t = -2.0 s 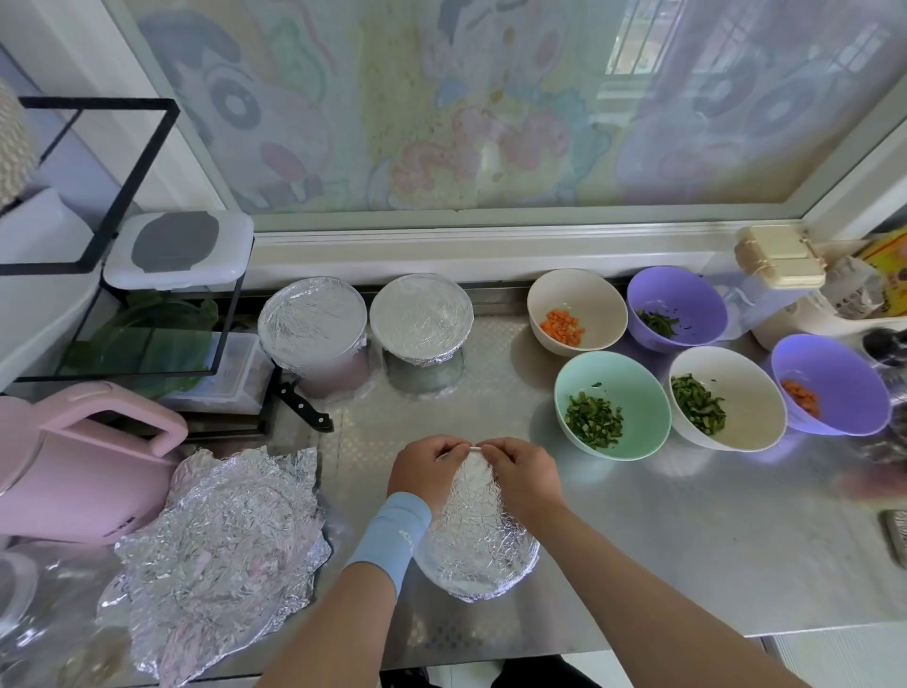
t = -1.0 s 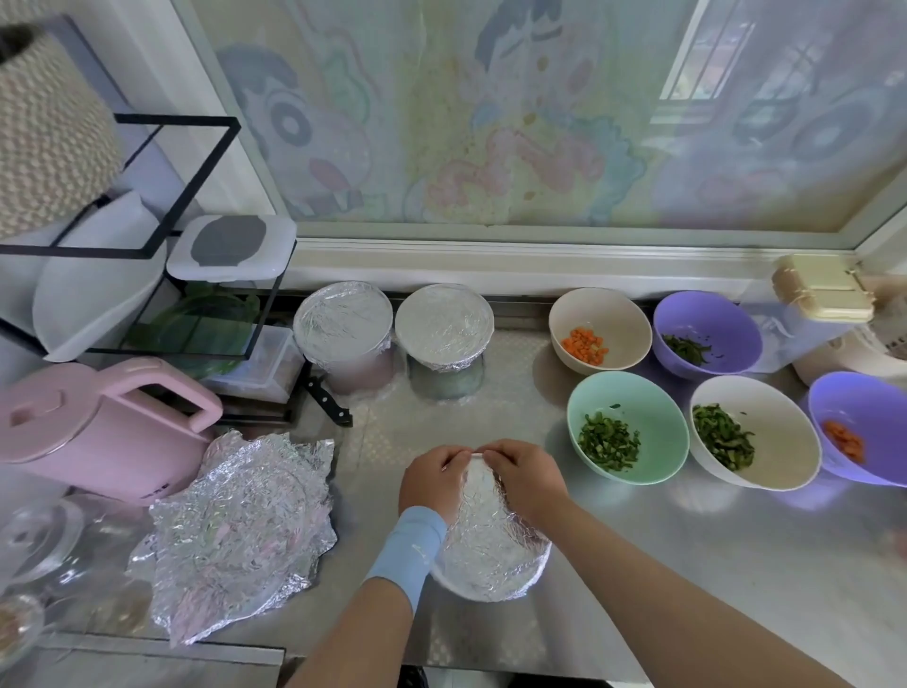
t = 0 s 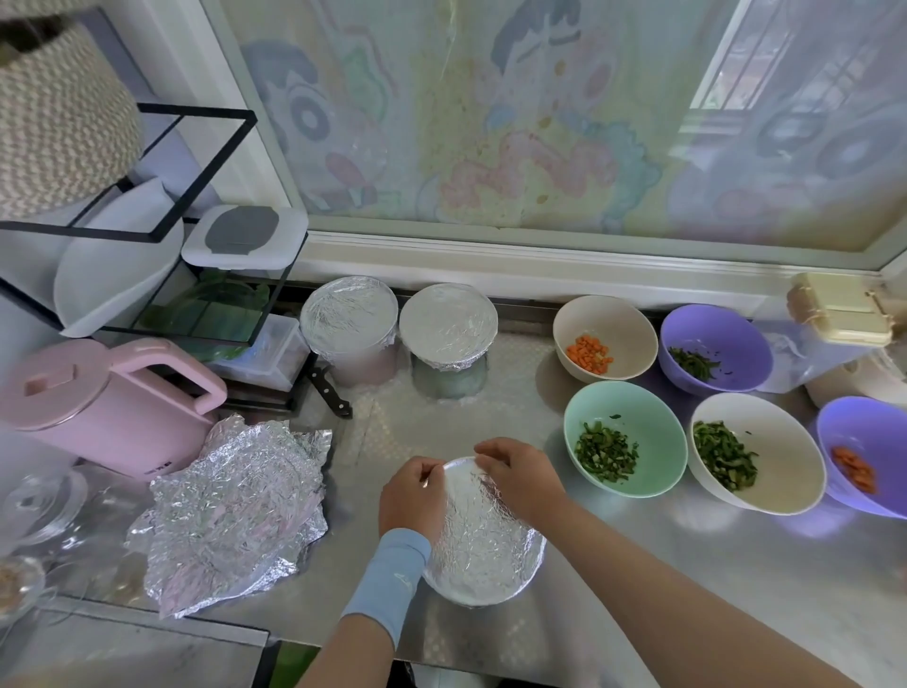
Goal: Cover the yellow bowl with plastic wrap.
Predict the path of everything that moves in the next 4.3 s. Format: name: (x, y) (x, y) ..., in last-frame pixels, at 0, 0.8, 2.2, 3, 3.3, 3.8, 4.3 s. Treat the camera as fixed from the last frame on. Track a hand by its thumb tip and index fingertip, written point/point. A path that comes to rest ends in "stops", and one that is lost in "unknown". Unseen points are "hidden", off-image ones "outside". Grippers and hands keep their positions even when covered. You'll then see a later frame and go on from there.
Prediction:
foil-covered yellow bowl: (480, 533) (484, 530) (494, 532) (499, 529) (505, 535) (503, 531) (497, 529)
left hand: (434, 470)/(448, 467) (445, 463)/(457, 463) (473, 457)/(481, 456) (470, 456)/(477, 455) (455, 470)/(465, 471) (473, 459)/(483, 459) (456, 465)/(467, 461)

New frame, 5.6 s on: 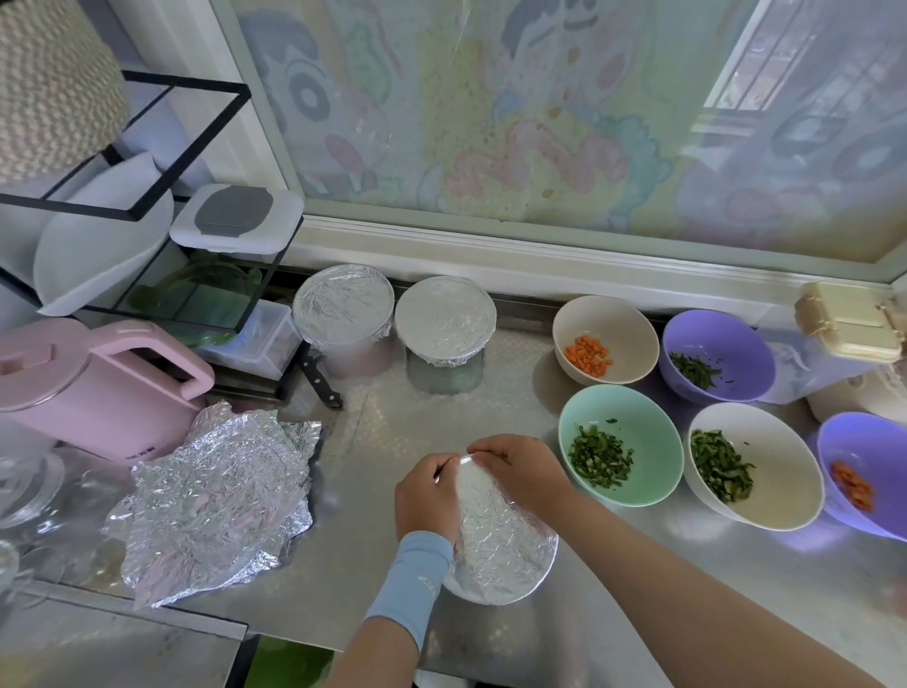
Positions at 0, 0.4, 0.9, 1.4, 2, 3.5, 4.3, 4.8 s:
foil-covered yellow bowl: (495, 533) (490, 533) (491, 518) (492, 522) (490, 524) (470, 517) (467, 513) (463, 520)
left hand: (451, 460)/(461, 460) (462, 458)/(472, 456) (434, 467)/(451, 445) (451, 455)/(466, 448) (477, 483)/(467, 443) (467, 471)/(465, 428) (438, 516)/(412, 460) (479, 594)/(438, 465)
right hand: (478, 453)/(469, 450) (484, 451)/(476, 456) (488, 442)/(476, 440) (490, 443)/(477, 447) (495, 471)/(484, 426) (486, 477)/(487, 433) (489, 480)/(500, 434) (477, 526)/(508, 467)

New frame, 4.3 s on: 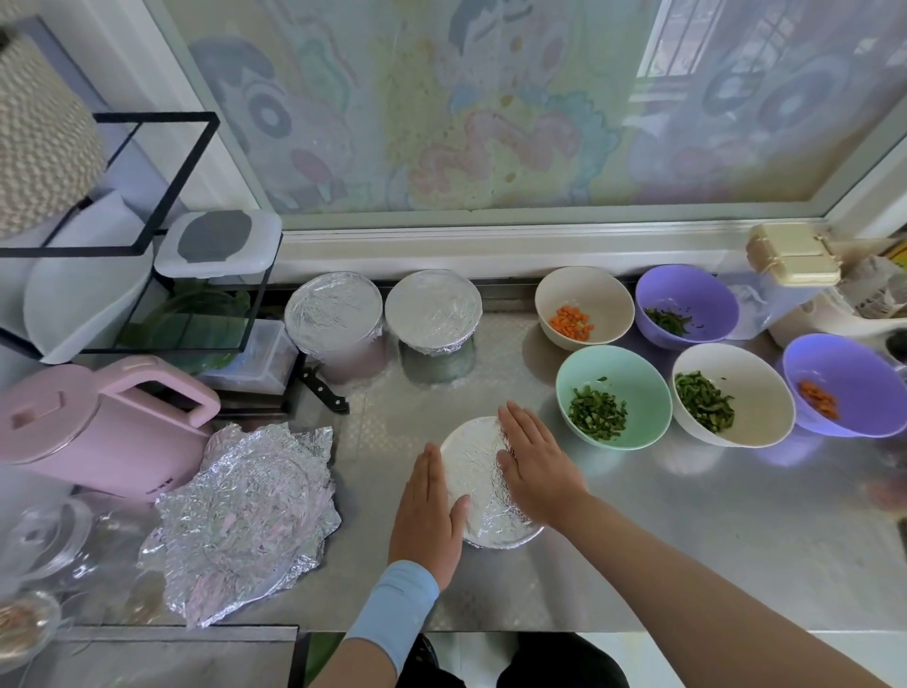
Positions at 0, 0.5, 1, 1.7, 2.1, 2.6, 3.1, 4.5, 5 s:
foil-covered yellow bowl: (488, 482) (484, 491) (504, 494) (498, 474) (477, 467) (481, 467) (472, 461) (469, 445) (466, 449)
left hand: (461, 490)/(429, 443) (512, 550)/(455, 442) (522, 510)/(494, 428) (454, 438)/(454, 419) (426, 443)/(439, 430) (425, 434)/(444, 425) (420, 450)/(436, 440) (410, 433)/(433, 422) (413, 444)/(427, 435)
right hand: (502, 449)/(505, 407) (499, 491)/(518, 434) (524, 503)/(540, 449) (541, 484)/(558, 453) (529, 454)/(520, 432) (532, 465)/(523, 449) (506, 425)/(506, 399) (480, 404)/(469, 384) (473, 411)/(460, 387)

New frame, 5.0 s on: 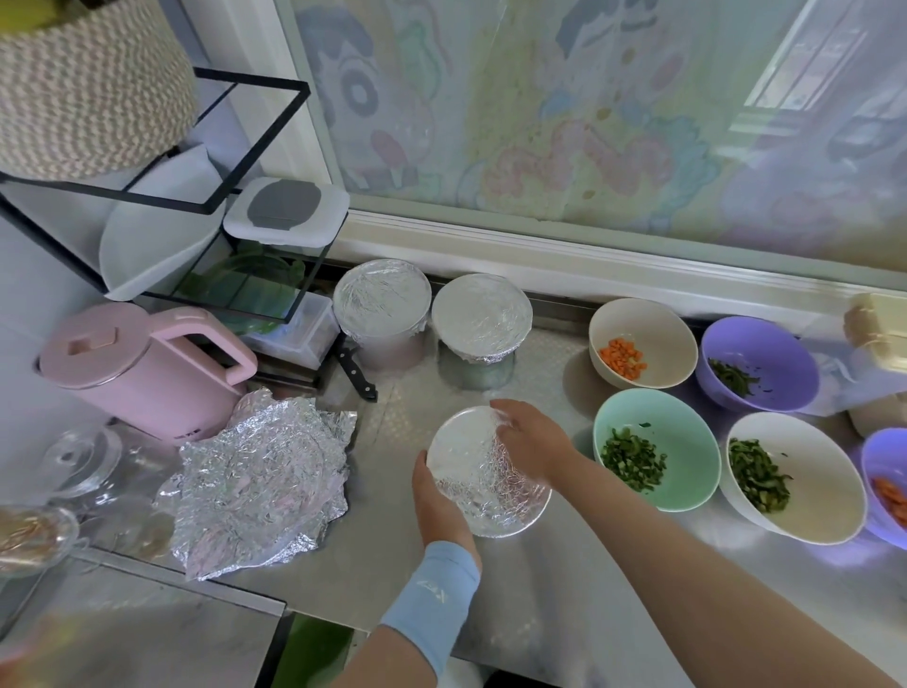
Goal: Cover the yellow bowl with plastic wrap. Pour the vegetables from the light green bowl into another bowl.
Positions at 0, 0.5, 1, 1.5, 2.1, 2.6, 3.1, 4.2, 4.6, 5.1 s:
foil-covered yellow bowl: (488, 471) (486, 466) (475, 455) (474, 448) (432, 415) (407, 391) stops
light green bowl of chopped greens: (656, 450) (656, 450) (656, 450) (656, 450) (656, 450) (656, 450) (656, 450) (548, 512) stops
crinkled aluminum foil sheet: (261, 482) (261, 482) (261, 482) (261, 482) (261, 482) (261, 482) (261, 482) (261, 482) (261, 482) (279, 470)
left hand: (434, 452)/(450, 444) (426, 454)/(457, 446) (416, 458)/(435, 455) (408, 422)/(429, 429) (373, 386)/(384, 399) (362, 354)/(375, 371) (461, 353)/(472, 344) (512, 446)/(504, 452) (416, 429)/(419, 413) (266, 503)/(258, 462)
right hand: (501, 430)/(493, 401) (507, 436)/(509, 397) (505, 435)/(514, 394) (512, 441)/(517, 401) (467, 419)/(476, 395) (445, 399)/(455, 375) (541, 397)/(537, 373) (582, 461)/(568, 437) (453, 422)/(432, 412) (318, 486)/(315, 449)

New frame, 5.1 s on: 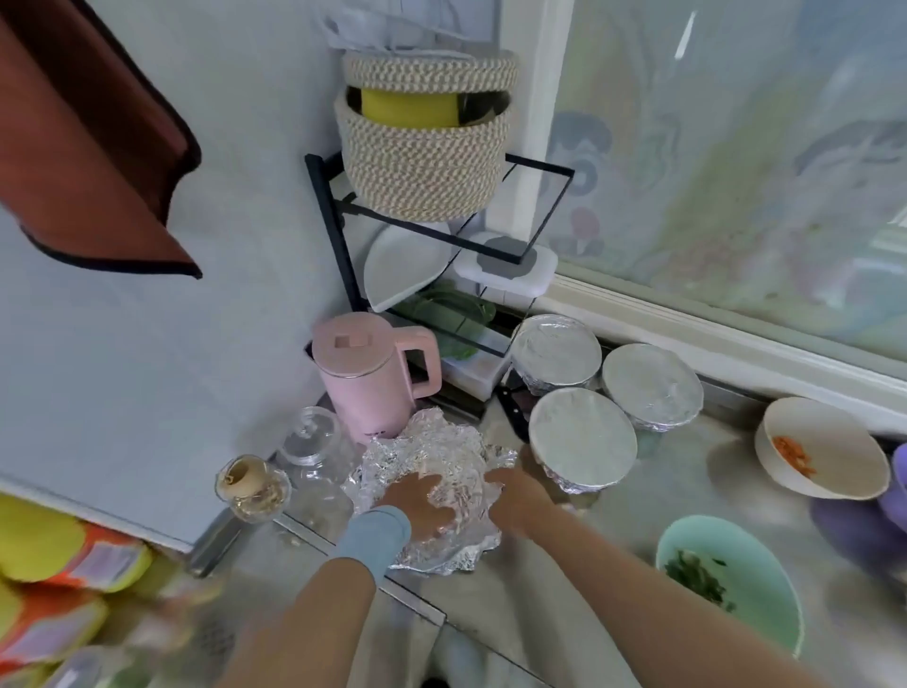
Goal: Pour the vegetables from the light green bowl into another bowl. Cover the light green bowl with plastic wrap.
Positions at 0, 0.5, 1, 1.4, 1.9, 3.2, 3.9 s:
crinkled aluminum foil sheet: (432, 485) (457, 452) (567, 444) (752, 505) (697, 587) (696, 574) (709, 570)
left hand: (451, 513)/(436, 473) (462, 515)/(444, 443) (603, 447)/(569, 404) (787, 561)/(790, 540) (708, 542)/(722, 530) (684, 667)/(713, 588) (710, 503)/(672, 476)
right hand: (500, 509)/(490, 474) (471, 453)/(478, 457) (652, 451)/(653, 436) (867, 535)/(846, 533) (828, 618)/(813, 606) outside/(767, 625) (835, 551)/(834, 542)

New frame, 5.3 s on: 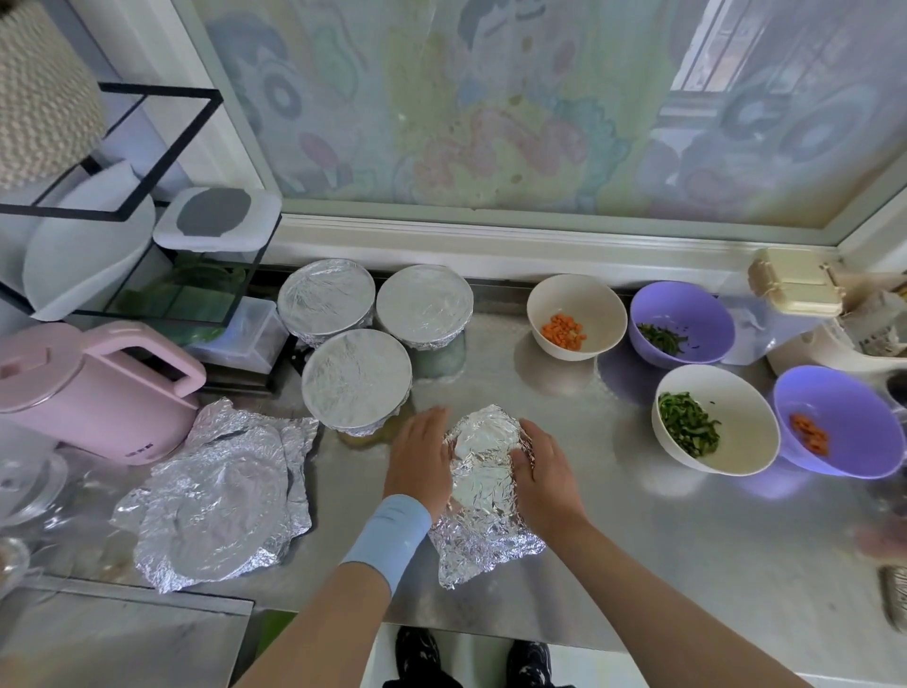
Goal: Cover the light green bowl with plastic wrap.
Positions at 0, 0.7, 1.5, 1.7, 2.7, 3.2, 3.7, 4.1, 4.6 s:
crinkled aluminum foil sheet: (483, 494) (490, 495) (485, 499) (487, 497) (488, 504) (488, 512) (500, 523) (506, 525) (495, 529)
left hand: (438, 443)/(446, 407) (479, 422)/(486, 402) (463, 429)/(455, 412) (466, 434)/(473, 420) (452, 441)/(467, 437) (466, 451)/(483, 430) (467, 485)/(470, 445) (513, 502)/(493, 443) (500, 463)/(512, 445)
right hand: (518, 451)/(521, 421) (518, 444)/(518, 408) (522, 463)/(539, 436) (528, 453)/(526, 437) (516, 451)/(516, 429) (522, 491)/(545, 464) (548, 474)/(528, 457) (549, 502)/(555, 476) (548, 468)/(527, 473)

